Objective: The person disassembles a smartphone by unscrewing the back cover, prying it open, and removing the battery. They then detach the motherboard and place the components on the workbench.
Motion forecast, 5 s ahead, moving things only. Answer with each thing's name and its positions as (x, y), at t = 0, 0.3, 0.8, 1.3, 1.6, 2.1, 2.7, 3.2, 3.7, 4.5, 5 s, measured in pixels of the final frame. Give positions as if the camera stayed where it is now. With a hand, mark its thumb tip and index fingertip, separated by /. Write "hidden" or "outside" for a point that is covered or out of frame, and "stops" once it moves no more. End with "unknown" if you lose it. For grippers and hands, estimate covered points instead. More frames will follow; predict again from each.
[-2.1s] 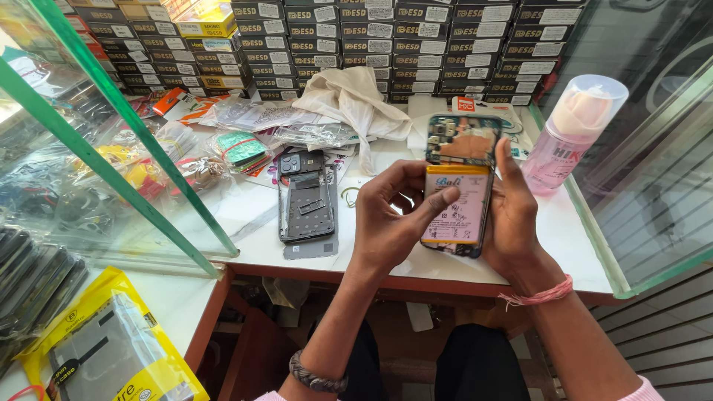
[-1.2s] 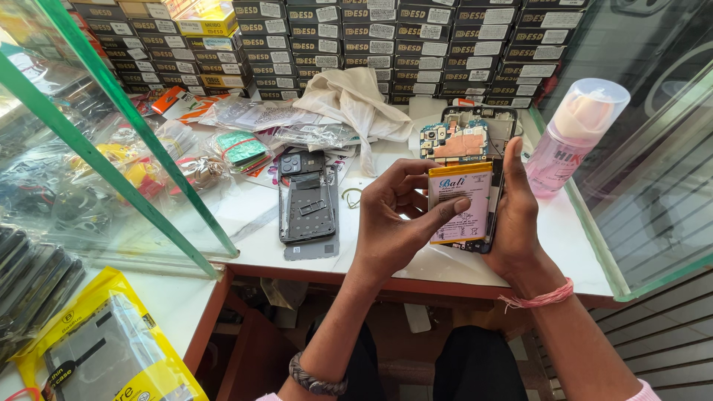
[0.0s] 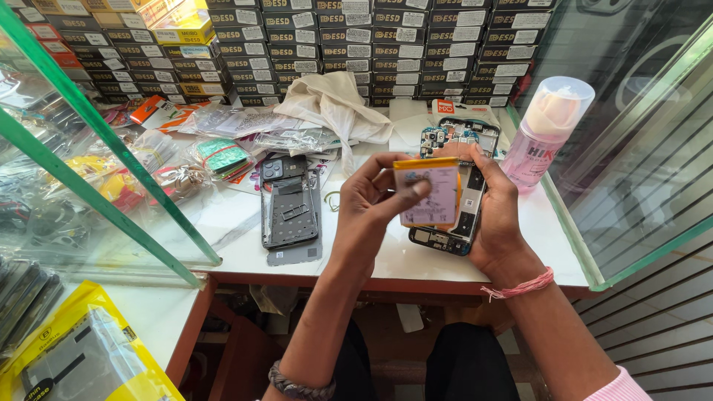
opened smartphone chassis: (459, 187) (456, 188) (462, 186) (463, 184) (463, 185) (463, 185) (456, 189) (454, 193) (454, 193) (451, 195) (449, 201)
white battery with yellow edges: (428, 193) (398, 183) (315, 171) (359, 247) (341, 242) (346, 239) (349, 246) (348, 244) (345, 235) (338, 232) (338, 232)
motherboard with copper shield: (451, 145) (452, 146) (462, 144) (464, 142) (463, 143) (464, 144) (453, 148) (449, 151) (447, 153) (438, 154) (442, 149)
left hand: (424, 189)/(416, 167) (377, 169)/(390, 148) (306, 159)/(290, 153) (344, 268)/(347, 252) (323, 268)/(335, 246) (335, 217)/(342, 202) (365, 251)/(367, 241) (375, 265)/(366, 242) (364, 252)/(360, 233) (416, 164)/(410, 159) (418, 161)/(410, 160)
right hand: (480, 143)/(443, 147) (479, 144)/(440, 147) (491, 147)/(430, 156) (492, 145)/(432, 155) (492, 144)/(432, 155) (491, 145)/(433, 155) (482, 148)/(433, 162) (477, 148)/(420, 166) stops

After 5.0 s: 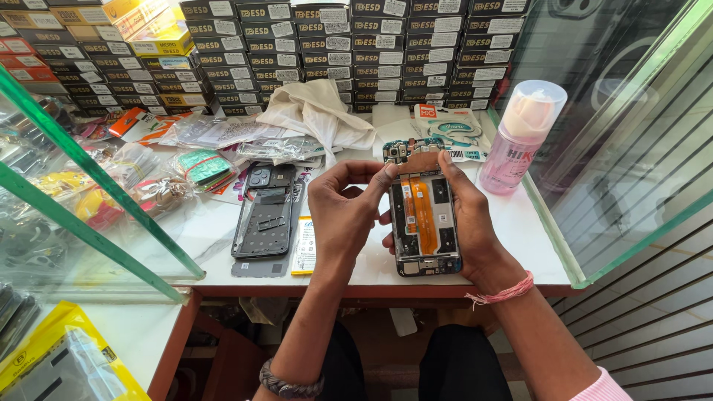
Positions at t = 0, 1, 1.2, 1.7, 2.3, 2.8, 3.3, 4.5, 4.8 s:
opened smartphone chassis: (423, 208) (420, 222) (419, 221) (421, 221) (422, 225) (422, 225) (418, 222) (418, 216) (419, 216)
motherboard with copper shield: (414, 157) (409, 174) (406, 173) (413, 171) (412, 174) (412, 174) (407, 174) (417, 164) (417, 164)
left hand: (391, 170)/(384, 169) (400, 198)/(394, 184) (404, 201)/(399, 194) (396, 198)/(404, 180) (390, 201)/(415, 173) (400, 212)/(418, 180) (392, 205)/(383, 198) (403, 188)/(397, 186) (402, 186)/(395, 186)
right hand: (452, 151)/(392, 173) (422, 168)/(397, 195) (423, 173)/(398, 194) (425, 172)/(403, 190) (426, 171)/(401, 190) (430, 171)/(406, 186) (429, 170)/(403, 195) (432, 172)/(401, 186) (432, 172)/(401, 183)

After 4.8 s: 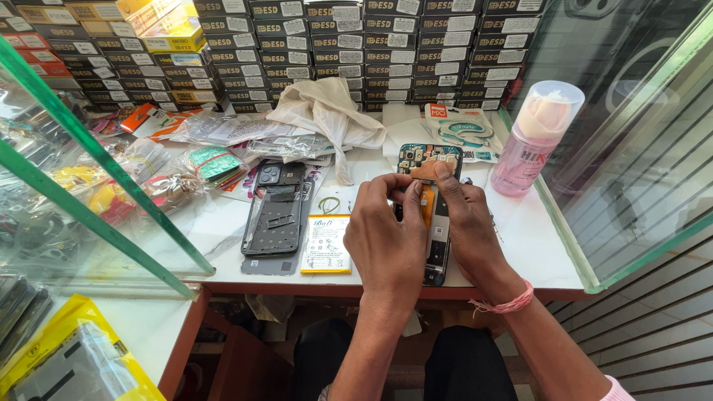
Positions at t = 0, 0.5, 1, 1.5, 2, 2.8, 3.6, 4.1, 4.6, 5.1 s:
motherboard with copper shield: (429, 164) (428, 162) (431, 162) (431, 162) (431, 164) (423, 168) (423, 171) (423, 171) stops
left hand: (414, 185)/(406, 186) (413, 188)/(407, 185) (413, 185)/(406, 184) (417, 185)/(407, 185) (413, 203)/(420, 189) (401, 199)/(392, 141) (430, 194)/(417, 135) (436, 197)/(427, 148) (437, 198)/(419, 152) (433, 173)/(427, 154)
right hand: (445, 172)/(412, 182) (443, 171)/(411, 184) (443, 171)/(412, 183) (449, 168)/(411, 179) (454, 166)/(417, 181) (461, 159)/(407, 183) (460, 161)/(416, 167) (459, 168)/(425, 162) (451, 167)/(413, 174) (458, 164)/(413, 181)

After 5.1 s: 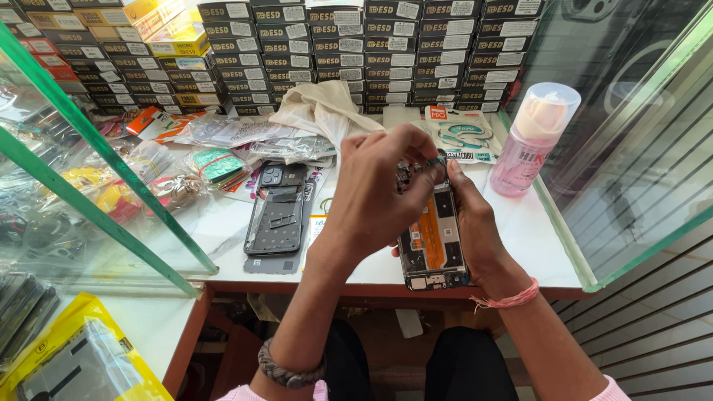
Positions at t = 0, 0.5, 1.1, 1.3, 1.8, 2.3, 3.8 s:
opened smartphone chassis: (428, 221) (427, 220) (428, 218) (430, 218) (431, 221) (430, 221) (426, 238)
motherboard with copper shield: (417, 174) (411, 167) (411, 169) (411, 168) (412, 175) (411, 171) (425, 189)
left hand: (432, 173)/(427, 154) (422, 157)/(425, 138) (411, 159)/(422, 146) (410, 163)/(423, 147) (411, 162)/(420, 145) (424, 164)/(429, 145) (425, 185)/(441, 185)
right hand: (457, 164)/(413, 181) (458, 164)/(402, 192) (432, 190)/(408, 200) (437, 189)/(407, 198) (433, 179)/(404, 201) (469, 160)/(405, 192) (417, 197)/(406, 198)

